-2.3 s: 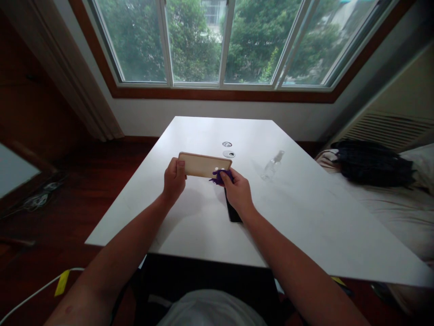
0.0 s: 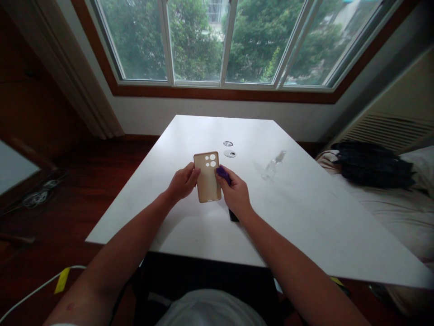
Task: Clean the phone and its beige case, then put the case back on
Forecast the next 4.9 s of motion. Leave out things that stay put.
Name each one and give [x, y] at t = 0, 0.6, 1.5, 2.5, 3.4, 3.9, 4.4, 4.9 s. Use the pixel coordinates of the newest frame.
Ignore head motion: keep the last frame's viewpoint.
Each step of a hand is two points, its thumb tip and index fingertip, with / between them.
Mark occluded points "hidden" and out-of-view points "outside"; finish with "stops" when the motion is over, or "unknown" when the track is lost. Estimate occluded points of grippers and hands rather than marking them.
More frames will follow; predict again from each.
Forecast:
beige phone case: [207, 177] [206, 178] [207, 177] [199, 188] stops
black smartphone: [235, 205] [235, 205] [235, 205] [235, 205] [240, 203] [236, 187] [227, 181] [224, 180]
purple cleaning cloth: [224, 175] [223, 175] [221, 175] [243, 170] [241, 179] [246, 169] [235, 169] [224, 170]
left hand: [199, 170]/[195, 177] [198, 169]/[194, 176] [198, 168]/[193, 175] [199, 172]/[194, 169] [239, 230]/[227, 207] [233, 198]/[221, 173] [224, 183]/[219, 182] [225, 185]/[221, 177]
right hand: [218, 176]/[219, 166] [219, 178]/[218, 167] [216, 179]/[218, 166] [242, 164]/[243, 169] [233, 182]/[235, 184] [237, 166]/[238, 163] unknown

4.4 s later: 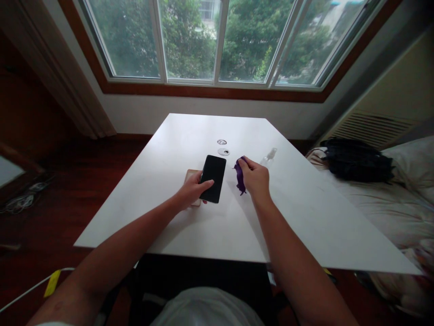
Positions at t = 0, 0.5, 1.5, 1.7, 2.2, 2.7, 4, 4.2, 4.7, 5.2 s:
black smartphone: [212, 178] [210, 178] [209, 177] [210, 177] [209, 174] [203, 174] [203, 181] [201, 185] [196, 171] [206, 167]
purple cleaning cloth: [228, 167] [216, 168] [218, 167] [222, 166] [218, 172] [229, 161] [215, 180] [211, 182] [227, 168] [233, 163]
left hand: [216, 182]/[212, 180] [217, 183]/[214, 175] [217, 183]/[215, 175] [217, 184]/[216, 173] [210, 179]/[208, 165] [211, 181]/[211, 163] [202, 178]/[196, 182] [205, 182]/[201, 183] [188, 163]/[183, 175] [200, 169]/[197, 176]

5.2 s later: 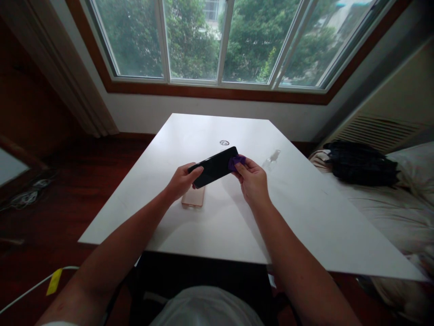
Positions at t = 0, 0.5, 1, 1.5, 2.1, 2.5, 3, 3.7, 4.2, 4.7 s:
black smartphone: [214, 168] [215, 166] [217, 170] [215, 167] [207, 180] [215, 176] [213, 168] [212, 167] [214, 181] [201, 161]
purple cleaning cloth: [237, 164] [221, 172] [227, 169] [219, 174] [216, 179] [209, 172] [223, 167] [225, 165] [216, 180] [224, 175]
left hand: [204, 169]/[201, 176] [207, 172]/[206, 176] [213, 179]/[211, 175] [208, 175]/[206, 177] [201, 165]/[198, 177] [203, 164]/[209, 173] [200, 162]/[206, 165] [200, 164]/[207, 163] [203, 171]/[201, 180] [181, 154]/[186, 163]
right hand: [235, 163]/[237, 157] [222, 170]/[220, 164] [225, 169]/[227, 160] [216, 174]/[219, 164] [217, 178]/[215, 166] [210, 179]/[210, 163] [215, 176]/[217, 161] [217, 175]/[218, 157] [213, 179]/[212, 168] [224, 170]/[220, 166]

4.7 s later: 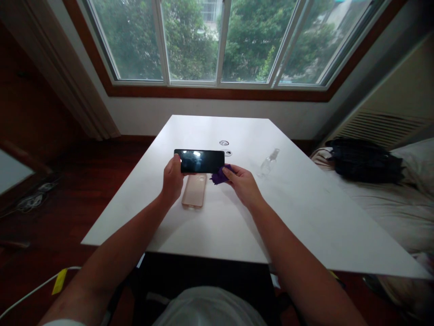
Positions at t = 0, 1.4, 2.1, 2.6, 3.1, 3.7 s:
beige phone case: [195, 190] [195, 190] [195, 190] [198, 189] [202, 186] [216, 177]
black smartphone: [199, 161] [194, 176] [190, 181] [197, 184] [202, 186] [216, 176]
purple cleaning cloth: [221, 175] [205, 184] [228, 178] [234, 182] stops
left hand: [179, 155]/[185, 164] [206, 171]/[190, 160] [199, 181]/[187, 165] [207, 189]/[197, 179] [204, 198]/[204, 182] [209, 180]/[206, 187]
right hand: [223, 170]/[219, 167] [202, 186]/[200, 173] [229, 171]/[230, 174] [215, 176]/[215, 176] [213, 182]/[213, 181] [231, 165]/[231, 164]

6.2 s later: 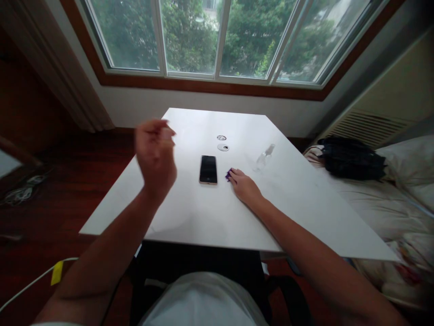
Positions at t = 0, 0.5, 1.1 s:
right hand: [231, 177]/[229, 169] [215, 209]/[214, 191] unknown

